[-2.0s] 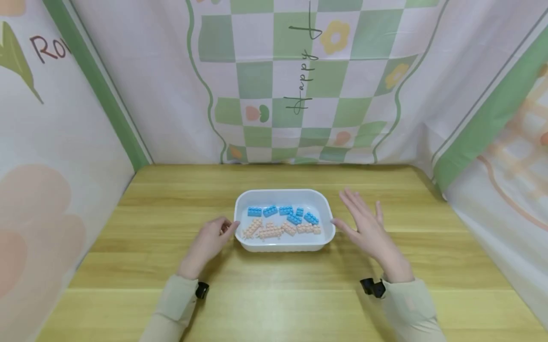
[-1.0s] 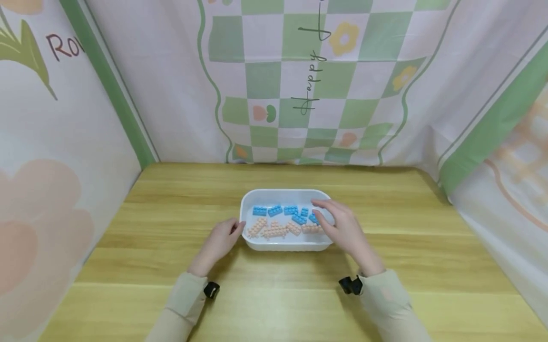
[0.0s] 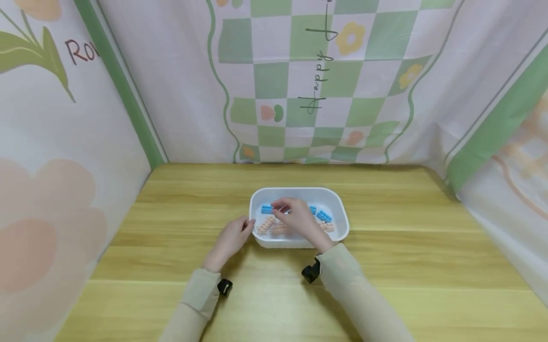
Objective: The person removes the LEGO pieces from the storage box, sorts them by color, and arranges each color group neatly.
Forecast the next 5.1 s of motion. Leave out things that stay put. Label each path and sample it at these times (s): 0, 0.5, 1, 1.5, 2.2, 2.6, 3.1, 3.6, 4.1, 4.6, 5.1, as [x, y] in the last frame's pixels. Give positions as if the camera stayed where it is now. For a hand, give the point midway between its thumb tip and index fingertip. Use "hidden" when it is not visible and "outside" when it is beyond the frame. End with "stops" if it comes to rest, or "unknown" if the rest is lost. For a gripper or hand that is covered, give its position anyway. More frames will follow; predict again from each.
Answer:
blue LEGO brick: [267, 209] [267, 209] [267, 209] [267, 209] [266, 208] [266, 209] [266, 208] [267, 204] [270, 201] [275, 202] [280, 209]
right hand: [283, 209] [277, 206] [281, 206] [280, 206] [279, 207] [278, 209] [278, 207] [279, 205] [283, 202] [288, 203] [294, 211]

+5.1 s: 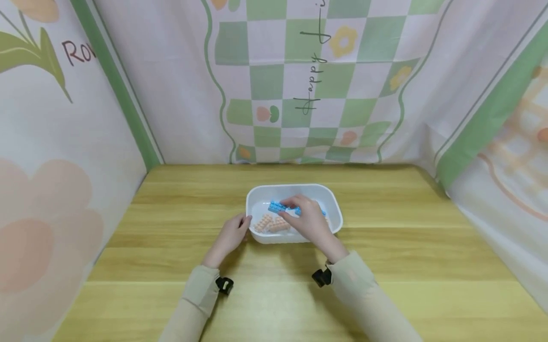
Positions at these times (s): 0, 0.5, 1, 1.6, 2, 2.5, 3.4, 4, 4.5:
blue LEGO brick: [277, 207] [279, 222] [277, 238] [275, 252] [273, 257] [268, 263] stops
left hand: [261, 223] [261, 221] [261, 220] [261, 220] [261, 220] [262, 220] [261, 214] stops
right hand: [291, 209] [293, 224] [291, 240] [288, 254] [286, 257] [281, 263] stops

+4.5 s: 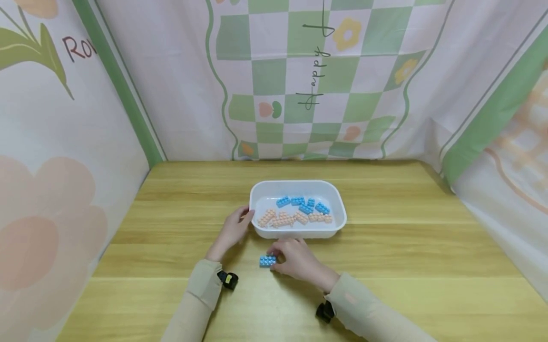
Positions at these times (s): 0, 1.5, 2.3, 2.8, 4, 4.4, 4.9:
right hand: [280, 262] [312, 210] [300, 197] [296, 197] [295, 201] [295, 202] [295, 206]

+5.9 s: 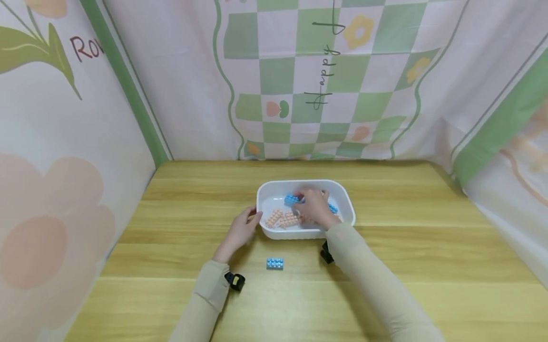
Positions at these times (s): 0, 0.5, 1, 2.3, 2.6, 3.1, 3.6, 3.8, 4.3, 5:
blue LEGO brick: [292, 199] [293, 196] [299, 195] [306, 255] [305, 257] [303, 262] stops
right hand: [304, 201] [305, 198] [312, 197] [319, 256] [318, 259] [316, 265] [315, 266] [315, 266] [314, 266] [323, 250]

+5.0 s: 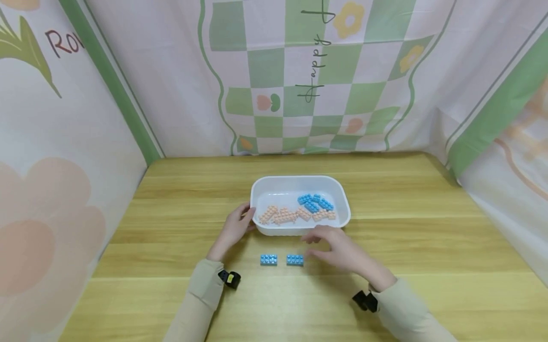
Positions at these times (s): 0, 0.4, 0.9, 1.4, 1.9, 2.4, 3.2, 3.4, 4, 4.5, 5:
right hand: [316, 246] [333, 215] [334, 199] [330, 198] [324, 201] stops

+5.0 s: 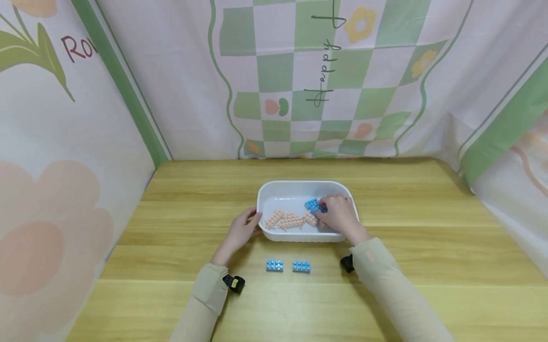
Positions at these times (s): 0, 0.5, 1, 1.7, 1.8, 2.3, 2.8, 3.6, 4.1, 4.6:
blue LEGO brick: [318, 208] [320, 205] [326, 207] [329, 224] [330, 228] [337, 244] [335, 256] [332, 269] stops
right hand: [328, 209] [327, 206] [327, 206] [338, 226] [340, 229] [348, 247] [345, 257] [342, 270] stops

